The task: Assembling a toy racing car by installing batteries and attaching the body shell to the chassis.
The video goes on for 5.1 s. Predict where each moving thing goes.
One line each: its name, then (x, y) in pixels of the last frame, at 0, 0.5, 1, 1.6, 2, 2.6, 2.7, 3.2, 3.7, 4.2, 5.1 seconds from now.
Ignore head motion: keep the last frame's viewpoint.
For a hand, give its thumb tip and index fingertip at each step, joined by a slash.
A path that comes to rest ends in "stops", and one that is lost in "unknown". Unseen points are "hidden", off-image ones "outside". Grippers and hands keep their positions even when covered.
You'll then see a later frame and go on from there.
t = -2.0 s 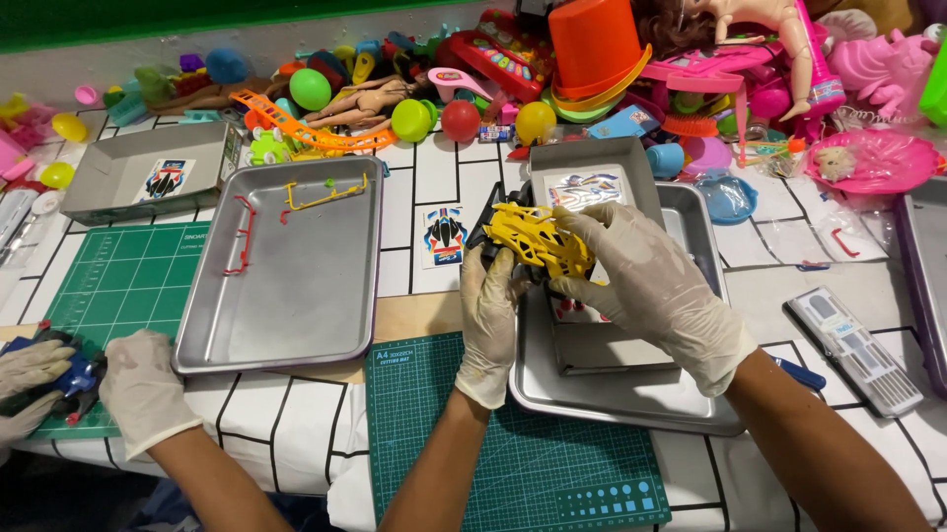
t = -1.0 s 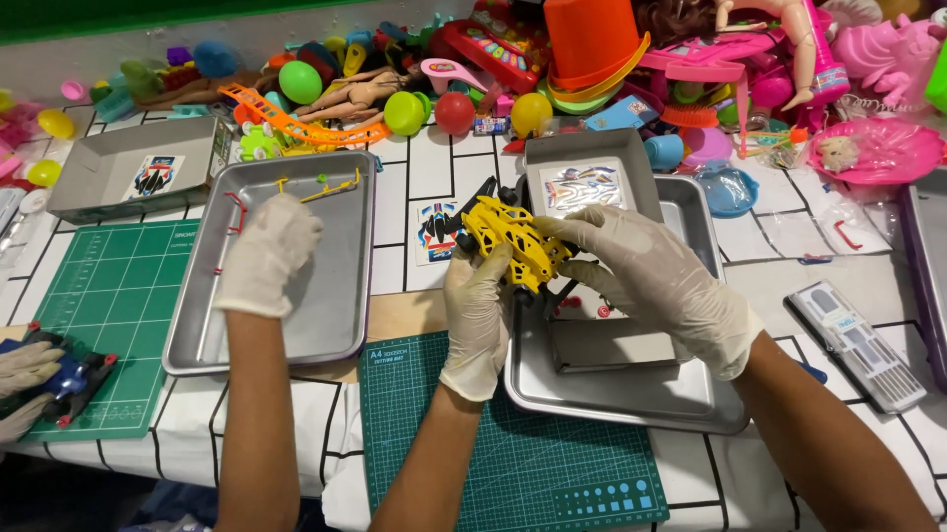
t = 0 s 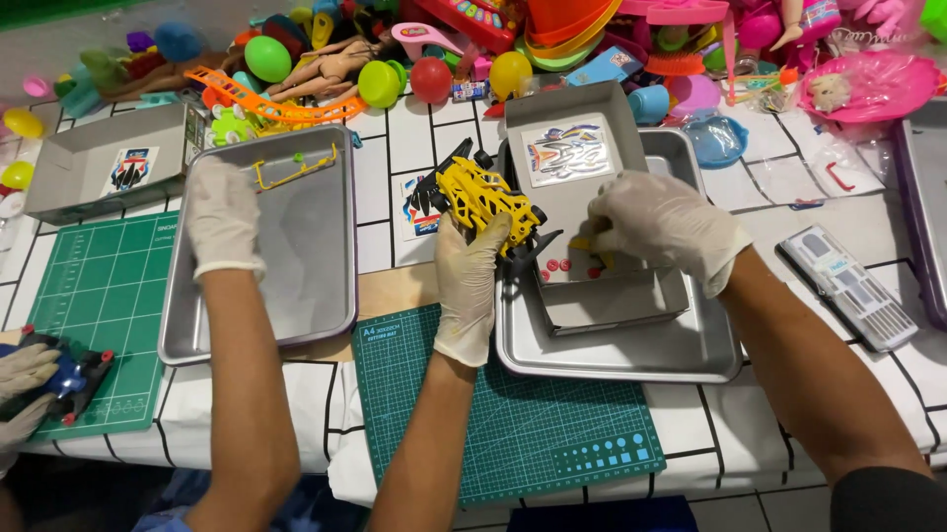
yellow rear wing piece: (582, 244) (582, 244) (582, 244) (582, 244) (582, 244) (582, 244) (582, 244) (582, 244) (582, 244) (582, 244) (575, 197)
right hand: (607, 242)/(599, 230) (607, 220)/(591, 196) (598, 238)/(582, 215) (572, 205)/(560, 200) (535, 225)/(527, 223) (533, 215)/(529, 224) (531, 217)/(530, 225) (532, 213)/(528, 211) (539, 208)/(544, 199) (542, 209)/(567, 191) (588, 230)/(574, 209)

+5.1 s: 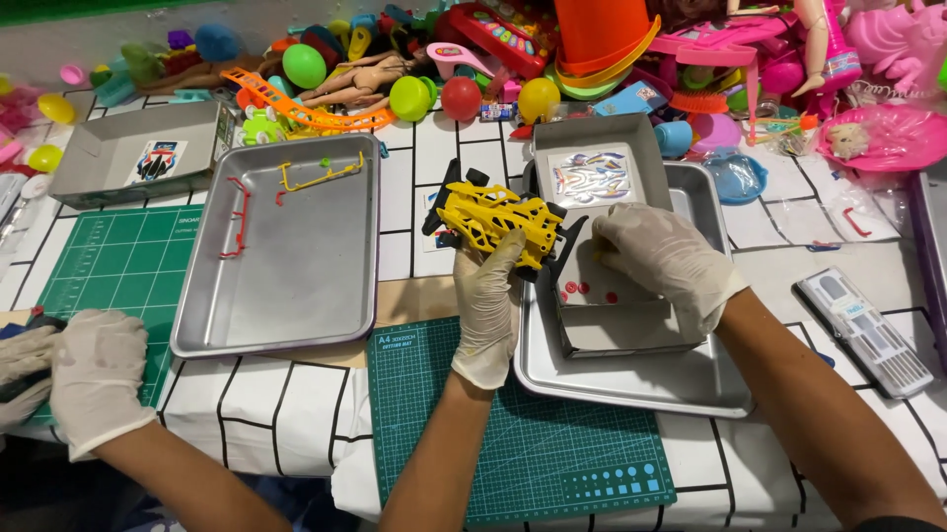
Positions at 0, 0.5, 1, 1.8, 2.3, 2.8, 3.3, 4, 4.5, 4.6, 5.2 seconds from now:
yellow rear wing piece: (610, 211) (610, 197) (580, 238) (559, 250) (556, 245) (553, 241) (551, 241) (562, 238) (563, 238) (565, 238) (557, 240)
left hand: (527, 228)/(485, 206) (533, 241)/(492, 218) (541, 244)/(512, 224) (557, 230)/(532, 211) (593, 253)/(526, 215) (582, 252)/(521, 219) (562, 243)/(506, 209) (576, 249)/(515, 212) (579, 240)/(519, 204) (577, 240)/(518, 207) (539, 226)/(502, 206)
right hand: (607, 254)/(594, 232) (617, 209)/(609, 194) (582, 235)/(584, 196) (576, 240)/(581, 212) (568, 242)/(576, 218) (570, 238)/(575, 218) (563, 234)/(576, 208) (556, 240)/(563, 245) (558, 238)/(565, 249) (555, 237)/(564, 248) (565, 240)/(573, 243)

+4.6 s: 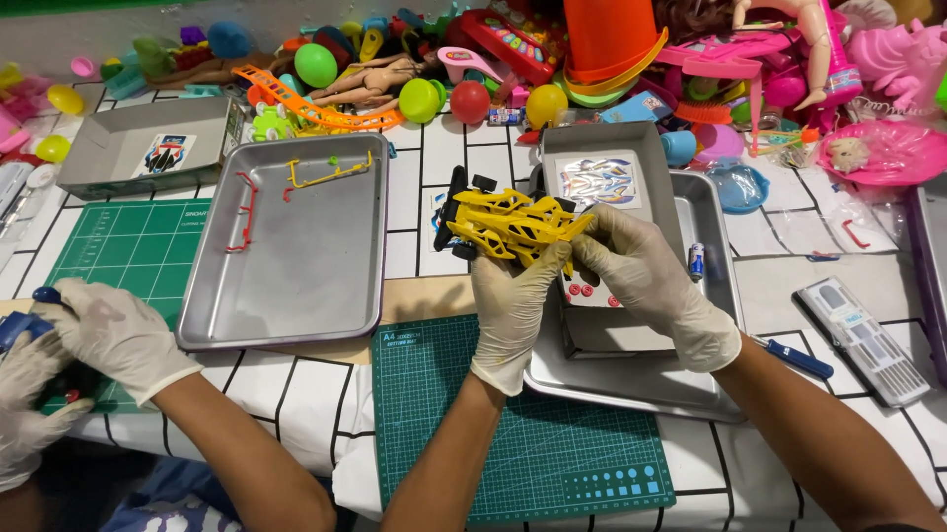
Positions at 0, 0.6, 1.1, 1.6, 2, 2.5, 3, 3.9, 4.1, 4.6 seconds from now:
yellow and black toy racing car: (511, 225) (504, 224) (492, 224) (491, 223) (518, 226) (522, 226) (572, 243) (514, 230) (535, 238) (561, 250)
yellow rear wing piece: (577, 236) (568, 238) (546, 227) (544, 229) (584, 240) (585, 241) (617, 289) (541, 275) (557, 285) (575, 305)
left hand: (584, 242)/(525, 208) (547, 226)/(509, 207) (526, 216)/(488, 210) (529, 221)/(491, 204) (563, 240)/(527, 214) (565, 240)/(530, 214) (621, 267)/(583, 242) (514, 237)/(498, 215) (544, 242)/(526, 213) (585, 266)/(562, 221)
right hand: (562, 238)/(571, 250) (572, 241)/(580, 244) (567, 243)/(566, 227) (581, 233)/(593, 183) (559, 249)/(568, 182) (558, 251)/(562, 193) (622, 206)/(618, 171) (577, 303)/(561, 286) (573, 300)/(559, 282) (617, 205)/(619, 176)

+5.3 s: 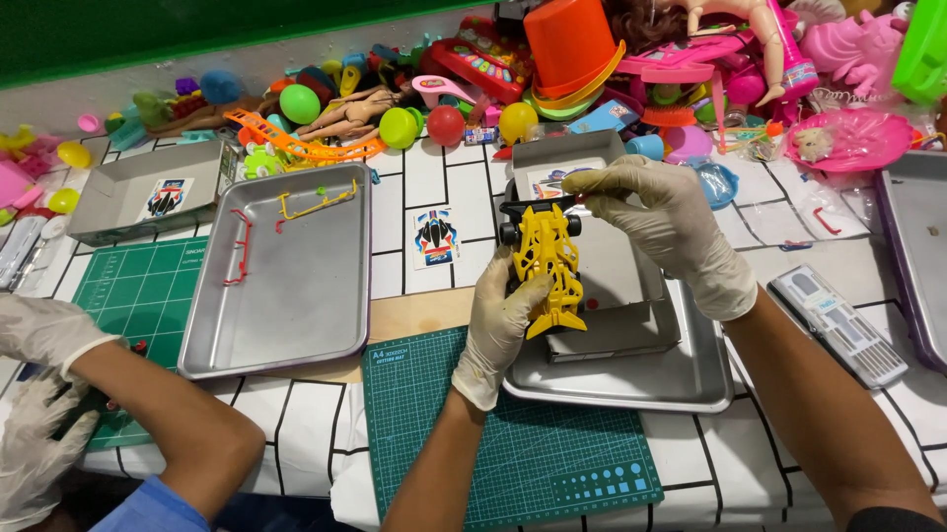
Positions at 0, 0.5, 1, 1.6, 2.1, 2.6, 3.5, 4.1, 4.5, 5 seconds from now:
yellow and black toy racing car: (545, 263) (545, 263) (545, 263) (543, 263) (483, 243) (509, 252) (578, 296) stops
yellow rear wing piece: (556, 321) (557, 321) (554, 322) (552, 322) (515, 282) (534, 299) (570, 354) stops
small red roller: (579, 197) (577, 198) (576, 198) (578, 198) (475, 173) (520, 182) hidden hidden hidden hidden
left hand: (566, 282)/(545, 236) (569, 283)/(551, 236) (570, 288)/(551, 240) (565, 287)/(550, 242) (465, 240)/(445, 240) (504, 245)/(498, 218) (585, 293)/(548, 228) (591, 298)/(554, 232) (583, 297)/(549, 232) (592, 299)/(557, 231)
right hand: (577, 200)/(572, 181) (578, 200)/(575, 185) (579, 196)/(573, 186) (581, 202)/(571, 176) (567, 293)/(559, 280) (576, 285)/(560, 261) (565, 233)/(554, 230) (558, 228)/(547, 228) (560, 233)/(546, 225) (559, 237)/(554, 224)

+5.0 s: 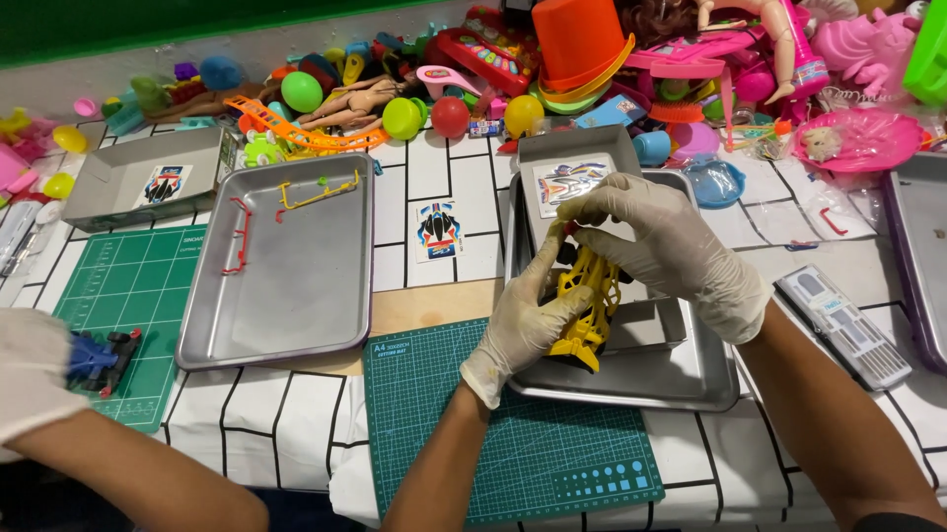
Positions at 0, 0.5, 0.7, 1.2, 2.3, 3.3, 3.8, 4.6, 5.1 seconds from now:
yellow and black toy racing car: (584, 299) (586, 299) (587, 301) (588, 303) (525, 257) (529, 262) (529, 262) (528, 272) (539, 286)
yellow rear wing piece: (576, 350) (576, 351) (576, 352) (577, 352) (544, 302) (546, 308) (548, 307) (558, 318) (576, 335)
small red roller: (571, 228) (571, 227) (572, 227) (572, 229) (475, 209) (480, 212) (482, 211) (467, 227) (472, 247)
left hand: (601, 296)/(566, 226) (596, 294)/(561, 219) (592, 292)/(558, 221) (592, 294)/(559, 221) (510, 255)/(490, 230) (514, 257)/(495, 230) (517, 258)/(499, 232) (543, 264)/(507, 238) (545, 272)/(519, 247)
right hand: (569, 232)/(564, 219) (577, 228)/(566, 215) (577, 226)/(561, 219) (572, 232)/(563, 220) (632, 302)/(635, 287) (631, 304)/(640, 284) (638, 299)/(633, 274) (582, 207)/(583, 172) (571, 212)/(574, 178)

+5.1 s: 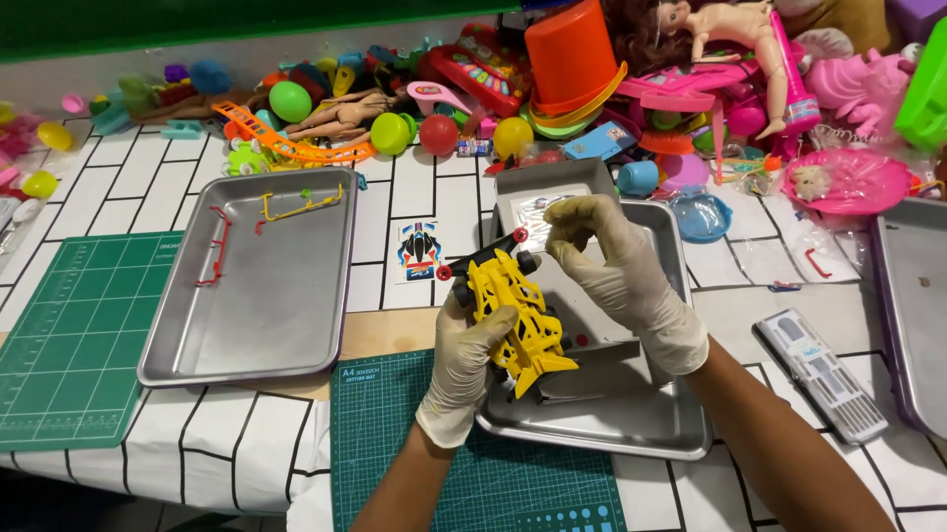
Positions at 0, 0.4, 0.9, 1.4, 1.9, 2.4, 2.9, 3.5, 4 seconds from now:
yellow and black toy racing car: (511, 315) (513, 313) (514, 310) (538, 316) (547, 323) (544, 322) (547, 321) (543, 319) (532, 316)
yellow rear wing piece: (545, 368) (547, 369) (546, 365) (580, 361) (591, 363) (587, 361) (583, 359) (579, 360) (564, 364)
small red roller: (519, 235) (524, 232) (523, 231) (537, 237) (546, 247) (543, 250) (547, 249) (543, 250) (535, 246)
small red roller: (444, 272) (446, 269) (446, 267) (477, 285) (495, 307) (497, 312) (504, 314) stops
left hand: (516, 302)/(493, 273) (532, 308)/(501, 267) (523, 309)/(495, 271) (547, 308)/(525, 281) (561, 322)/(529, 258) (559, 342)/(533, 245) (572, 342)/(525, 248) (564, 337)/(526, 248) (558, 331)/(524, 248)
right hand: (545, 242)/(549, 208) (540, 242)/(542, 211) (546, 244)/(557, 202) (552, 235)/(563, 204) (547, 238)/(552, 215) (552, 238)/(553, 222) (556, 241)/(551, 223) (551, 238)/(549, 223) (560, 237)/(560, 233)

